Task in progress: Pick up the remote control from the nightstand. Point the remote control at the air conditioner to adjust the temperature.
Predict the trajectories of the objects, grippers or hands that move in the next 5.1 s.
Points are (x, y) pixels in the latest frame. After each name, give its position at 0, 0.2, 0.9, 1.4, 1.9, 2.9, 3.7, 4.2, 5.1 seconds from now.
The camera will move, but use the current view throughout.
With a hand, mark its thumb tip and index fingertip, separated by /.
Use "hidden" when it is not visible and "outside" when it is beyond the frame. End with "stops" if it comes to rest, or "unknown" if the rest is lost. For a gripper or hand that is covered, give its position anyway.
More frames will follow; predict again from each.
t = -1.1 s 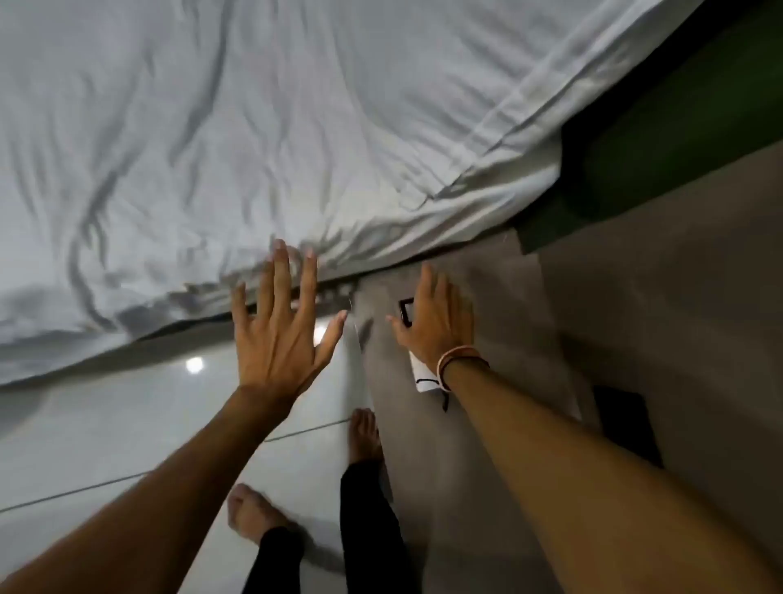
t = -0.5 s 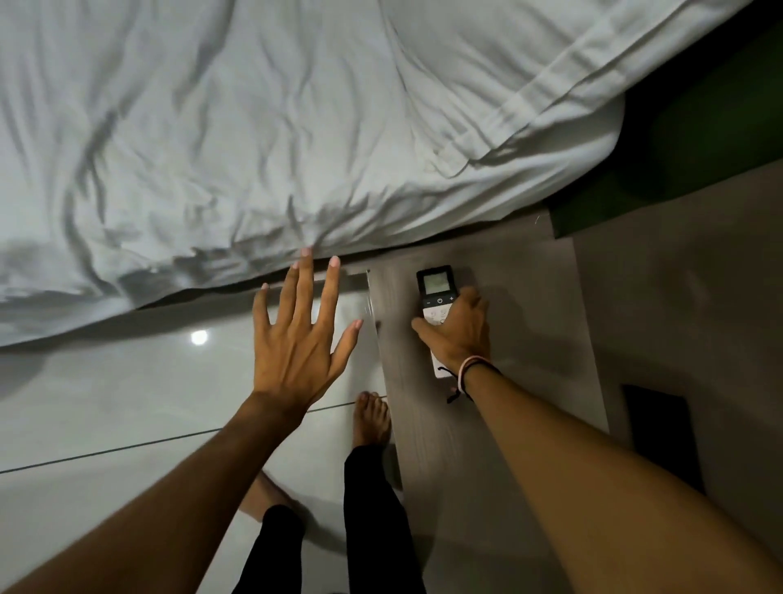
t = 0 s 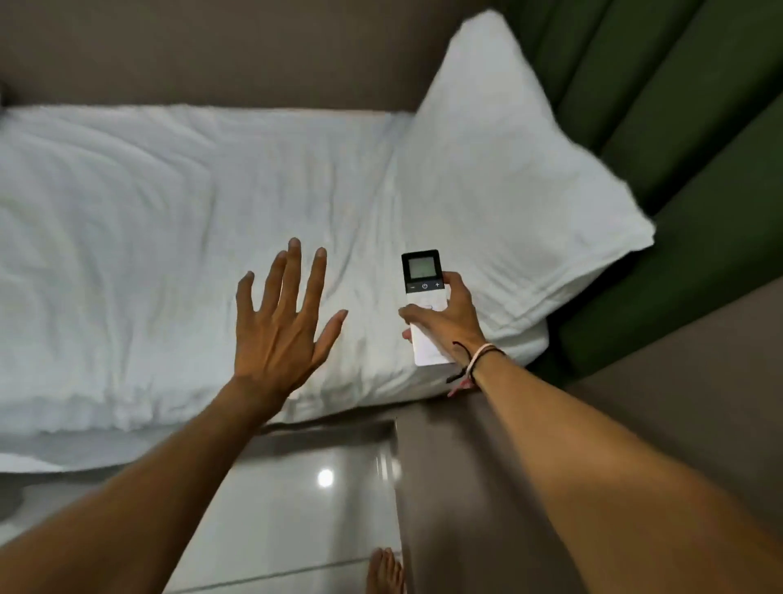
white and black remote control: (427, 307) (377, 150) hidden hidden hidden hidden hidden hidden hidden
left hand: (339, 307)/(313, 250) (234, 183)/(177, 95) unknown
right hand: (404, 320)/(424, 287) (344, 172)/(377, 137) unknown

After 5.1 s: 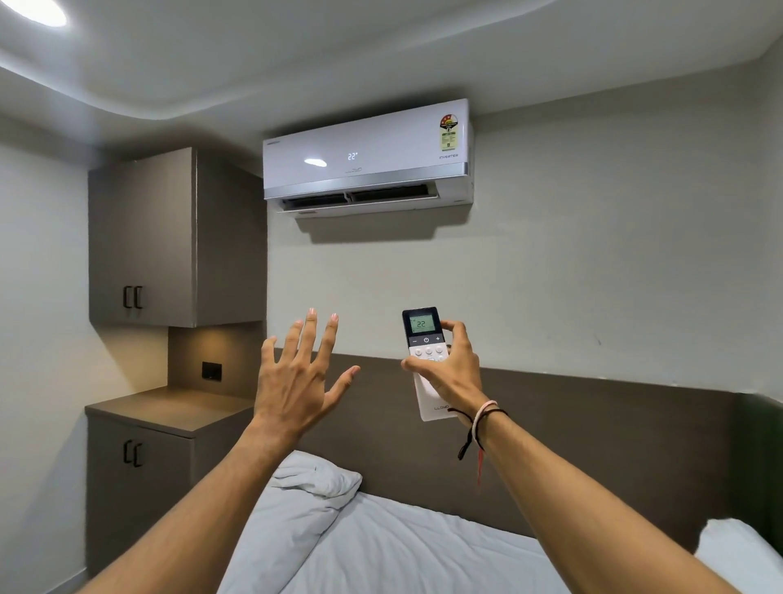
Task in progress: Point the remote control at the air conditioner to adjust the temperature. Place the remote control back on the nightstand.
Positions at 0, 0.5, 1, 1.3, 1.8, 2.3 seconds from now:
white and black remote control: (429, 364) (458, 372) (593, 491) outside outside outside
left hand: (355, 366)/(328, 321) (373, 374)/(347, 330) (511, 493)/(481, 441) outside/(592, 578) outside outside
right hand: (406, 362)/(434, 326) (434, 366)/(454, 340) (572, 489)/(599, 443) outside outside outside

